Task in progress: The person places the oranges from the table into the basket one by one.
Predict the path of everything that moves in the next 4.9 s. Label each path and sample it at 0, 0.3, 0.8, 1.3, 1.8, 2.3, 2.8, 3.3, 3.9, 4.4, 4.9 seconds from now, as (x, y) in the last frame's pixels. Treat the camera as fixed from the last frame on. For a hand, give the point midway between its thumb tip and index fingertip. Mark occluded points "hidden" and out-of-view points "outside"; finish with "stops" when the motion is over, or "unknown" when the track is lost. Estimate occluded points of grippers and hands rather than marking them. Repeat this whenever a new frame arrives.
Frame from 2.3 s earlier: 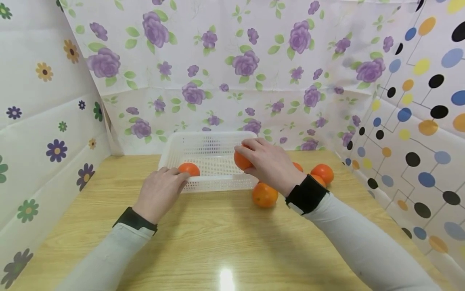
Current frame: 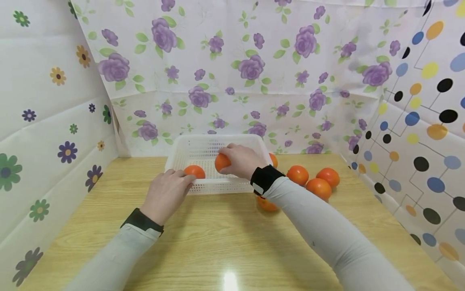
orange: (224, 163) (221, 165) (216, 169) (213, 171) stops
right hand: (217, 163) (215, 164) (210, 168) (208, 169) (208, 171) (209, 173) (209, 172) (209, 173) (209, 172) (207, 167) (204, 161)

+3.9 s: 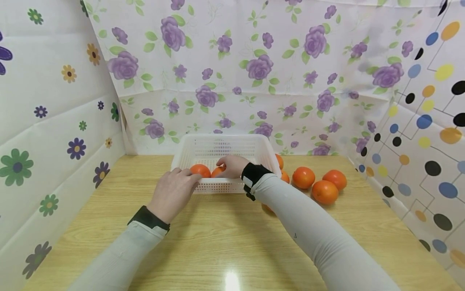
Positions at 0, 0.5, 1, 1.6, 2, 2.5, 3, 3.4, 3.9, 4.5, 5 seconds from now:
right hand: (214, 171) (212, 166) (211, 160) (216, 160) (220, 162) (228, 166) (235, 171) (245, 178) (256, 184) (265, 196) (269, 201)

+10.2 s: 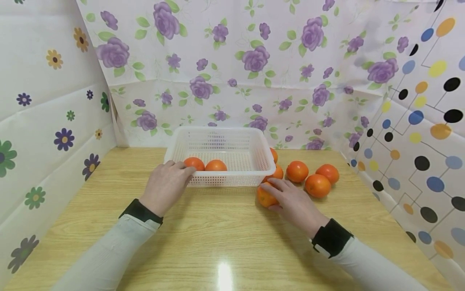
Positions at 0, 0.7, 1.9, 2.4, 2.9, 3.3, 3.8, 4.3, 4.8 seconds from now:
yellowish orange: (269, 195) (269, 196) (265, 187) (263, 182) (261, 174) (259, 168) (255, 162) (252, 156) (249, 153)
right hand: (262, 196) (263, 198) (259, 191) (257, 185) (254, 179) (253, 172) (249, 165) (246, 159) (242, 155)

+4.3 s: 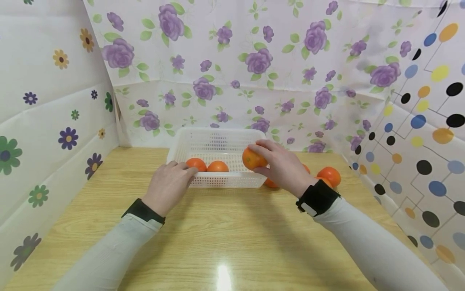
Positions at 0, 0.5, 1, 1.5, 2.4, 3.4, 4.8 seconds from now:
yellowish orange: (254, 158) (251, 154) (248, 154) (246, 155) (242, 159) (238, 165) (234, 169)
right hand: (248, 160) (244, 156) (241, 155) (239, 156) (237, 157) (233, 162) (231, 165)

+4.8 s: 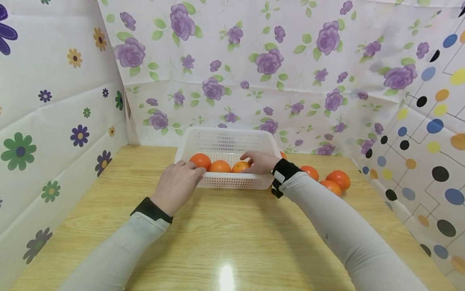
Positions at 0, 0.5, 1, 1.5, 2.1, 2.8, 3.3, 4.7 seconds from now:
right hand: (238, 165) (240, 166) (242, 165) (241, 167) (241, 164) (270, 150) (278, 162) (273, 176)

